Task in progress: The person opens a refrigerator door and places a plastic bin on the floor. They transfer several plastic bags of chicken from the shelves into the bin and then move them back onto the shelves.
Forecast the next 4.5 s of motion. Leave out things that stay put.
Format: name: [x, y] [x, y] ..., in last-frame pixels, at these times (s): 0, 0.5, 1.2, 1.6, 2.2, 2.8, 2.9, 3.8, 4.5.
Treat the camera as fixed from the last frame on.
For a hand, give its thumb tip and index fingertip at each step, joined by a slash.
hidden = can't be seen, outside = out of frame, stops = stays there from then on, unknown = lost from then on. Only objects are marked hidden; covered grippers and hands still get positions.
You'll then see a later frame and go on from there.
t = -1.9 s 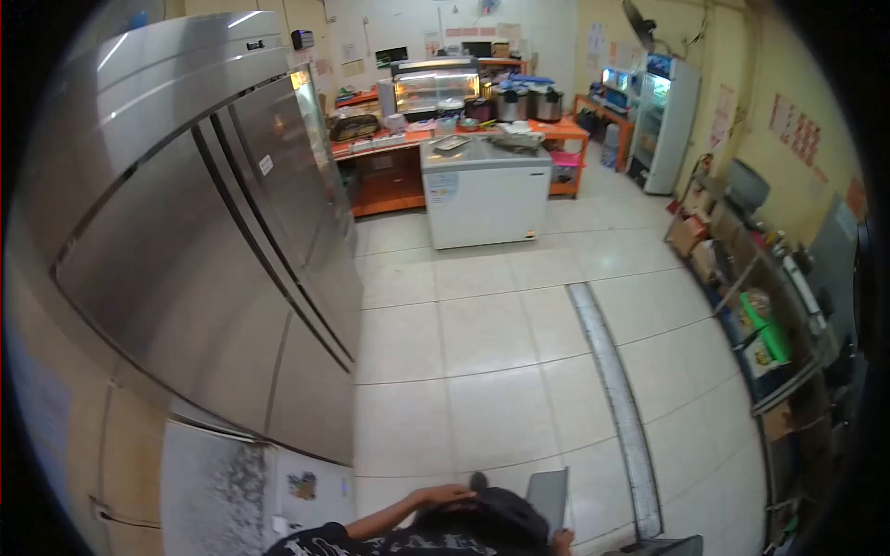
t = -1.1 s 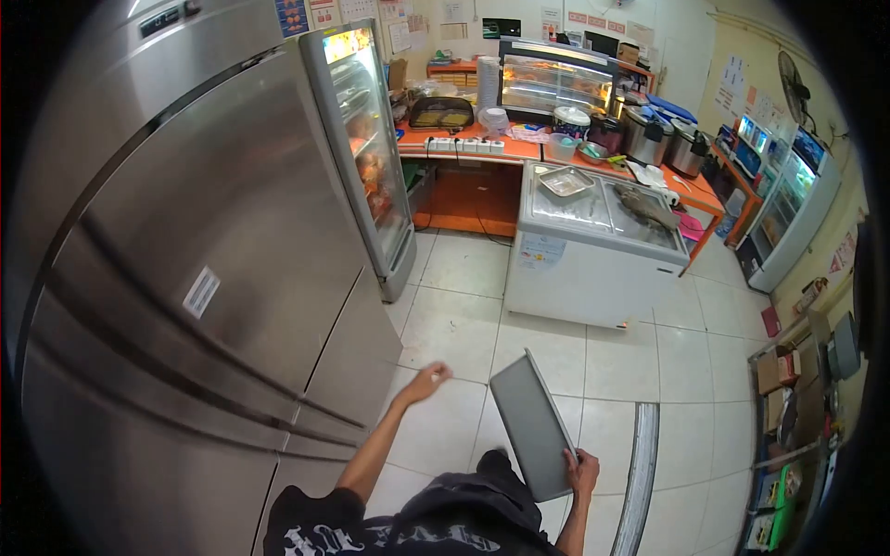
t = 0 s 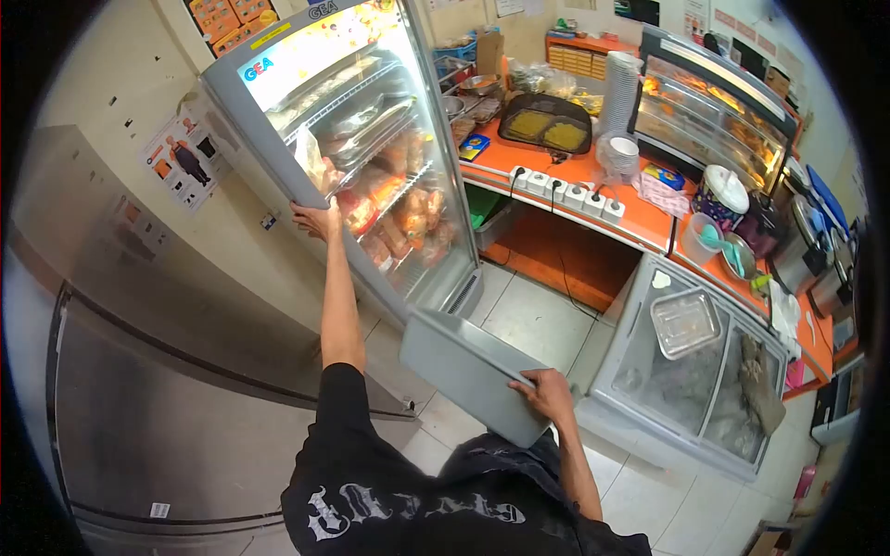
gray plastic bin: [477, 375] [508, 371] [525, 355] [536, 337] [509, 331] [503, 334] [508, 339] [475, 336] [475, 336]
glass refrigerator door: [375, 174] [381, 176] [533, 126] [544, 246] stops
left hand: [335, 199]/[292, 204] [410, 212]/[363, 221] [596, 166]/[577, 152] [513, 310]/[502, 296] [496, 432]/[471, 435] [484, 433]/[459, 429] [483, 433]/[458, 429] [491, 429]/[472, 427] [395, 319]/[380, 316]
right hand: [511, 388]/[520, 379] [514, 374]/[516, 365] [525, 352]/[520, 345] [527, 354]/[525, 345] [514, 365]/[512, 355] [526, 367]/[526, 367] [534, 372]/[535, 372] [502, 402]/[504, 400] [487, 298]/[492, 292]

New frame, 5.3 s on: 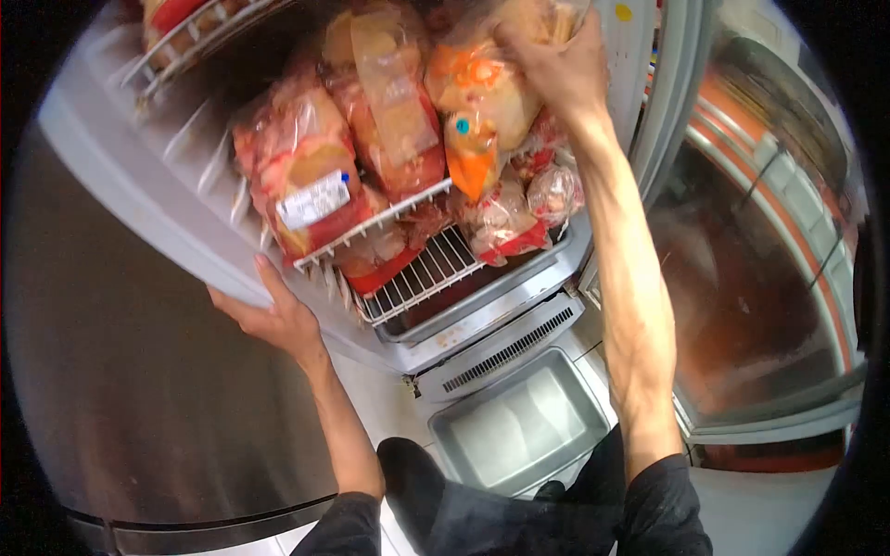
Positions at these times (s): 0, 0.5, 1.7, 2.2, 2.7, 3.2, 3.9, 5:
orange-printed chicken bag with teal sticker: [484, 97] [581, 263] [471, 424] stops
small orange-printed chicken bag: [555, 104] [555, 104] [555, 104] [555, 104] [538, 107] [586, 259] [496, 443] [480, 482]
orange-printed chicken bag: hidden [491, 152] [491, 152] [491, 152] [491, 152] [491, 152] [491, 152] [606, 135]
left hand: [258, 257]/[214, 265] [261, 261]/[211, 269] [284, 284]/[219, 287] [278, 288]/[217, 289] [278, 290]/[219, 289] [282, 287]/[220, 285] [282, 277]/[223, 285] [286, 282]/[226, 290]
right hand: [511, 16]/outside [662, 264]/[676, 239] [480, 402]/[478, 391] [534, 72]/[604, 52] [526, 120]/[565, 72] [633, 269]/[595, 216] [496, 412]/[496, 401] [627, 58]/[640, 72]

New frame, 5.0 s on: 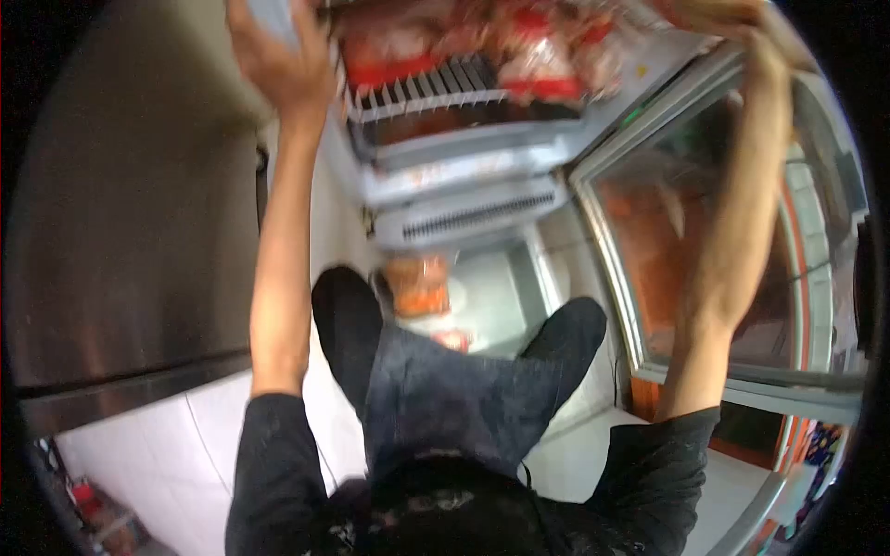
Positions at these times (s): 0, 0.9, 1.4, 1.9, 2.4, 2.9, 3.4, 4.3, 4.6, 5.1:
orange-printed chicken bag: [723, 14] [445, 316] [445, 316] [445, 316] [445, 316] hidden hidden hidden hidden hidden
orange-printed chicken bag: hidden outside outside outside [642, 91] [453, 315] [436, 319] stops
clear bag of yellowish chicken: hidden hidden hidden hidden hidden hidden outside outside outside [643, 55]
left hand: outside [303, 2]/outside [301, 9]/outside [300, 9]/outside [310, 2]/outside [311, 14]/[251, 7] [295, 23]/[244, 12] [295, 28]/[290, 21] [300, 22]/[292, 15] [301, 18]/[291, 4]
right hand: outside/[742, 13] [515, 183]/[522, 181] unknown

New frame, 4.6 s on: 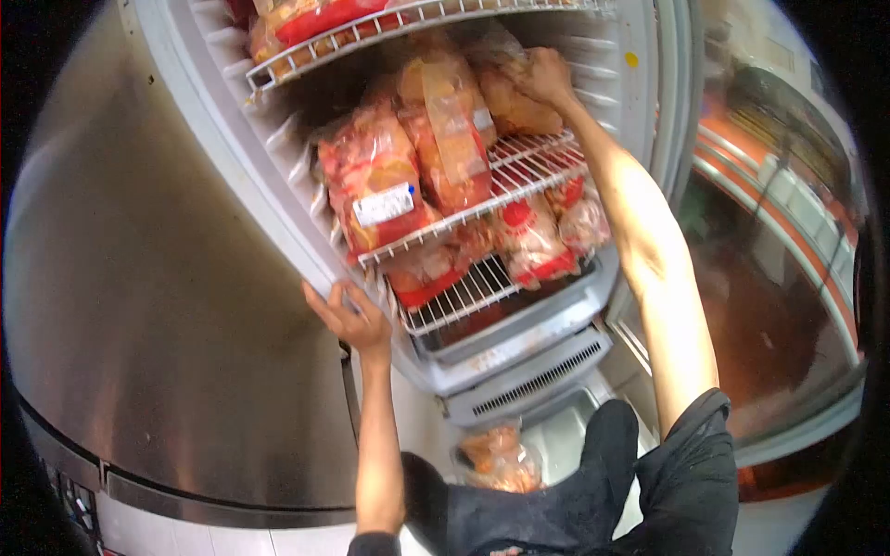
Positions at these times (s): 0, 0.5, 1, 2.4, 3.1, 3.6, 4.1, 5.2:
clear bag of yellowish chicken: [515, 95] [559, 252] [509, 483] [525, 483] stops
orange-printed chicken bag with teal sticker: hidden hidden hidden [504, 99] [570, 122] [542, 321] [499, 457] [484, 475]
right hand: [501, 66]/[527, 68] [584, 168]/[588, 159] [510, 484]/[513, 466] [500, 82]/[508, 75] [576, 68]/[584, 75] unknown

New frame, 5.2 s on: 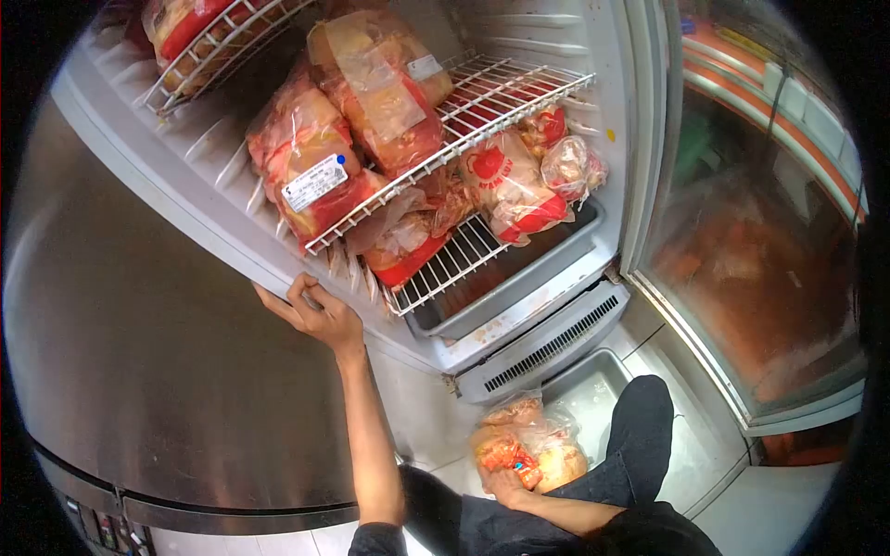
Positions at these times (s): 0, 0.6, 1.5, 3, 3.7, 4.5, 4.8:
pale chicken bag with white label: [421, 67] [421, 67] [418, 55] [453, 79] [476, 61] [447, 78] [448, 75]
right hand: [486, 486]/[488, 475] [398, 10]/outside [381, 28]/[412, 28] [420, 54]/[436, 56] [431, 2]/outside [402, 15]/outside [401, 9]/[410, 17]

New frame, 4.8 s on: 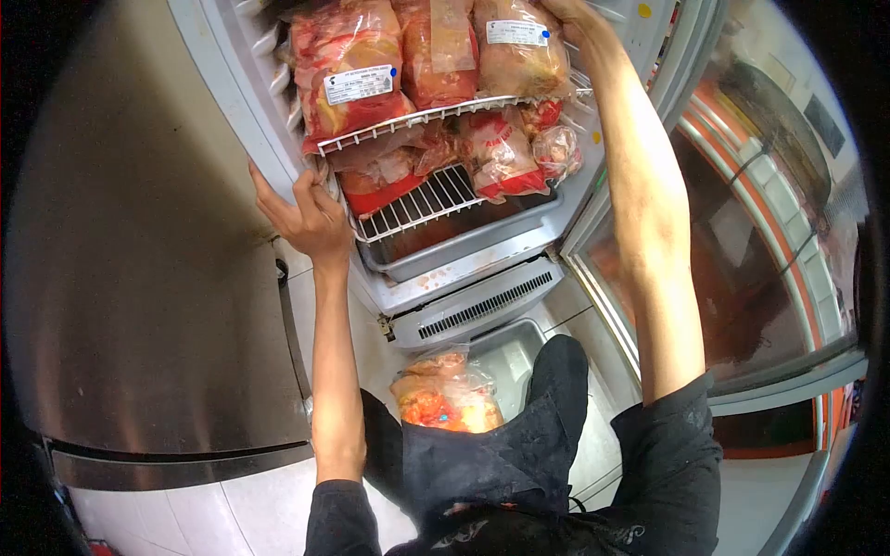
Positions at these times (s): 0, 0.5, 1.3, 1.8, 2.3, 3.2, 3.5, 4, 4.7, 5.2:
pale chicken bag with white label: [520, 44] [590, 97] [467, 359] [480, 357] stops
pink chicken bag with white label: hidden hidden hidden [574, 19] [438, 12] [425, 8] [449, 1] [491, 16] [566, 38] [622, 245]
left hand: [305, 184]/[309, 174] [313, 178]/[310, 171] [305, 191]/[315, 177] [308, 187]/[318, 181] [310, 188]/[318, 187] [310, 189]/[318, 184] [309, 192]/[318, 182] [305, 193]/[313, 181] [312, 188]/[319, 177] [319, 187]/[330, 176]
right hand: outside [607, 14]/[596, 6] [475, 370]/[493, 339] [617, 84]/[605, 65] outside [418, 5]/[447, 0] outside [505, 2]/[505, 5] [571, 16]/[610, 1] [622, 245]/[645, 215]

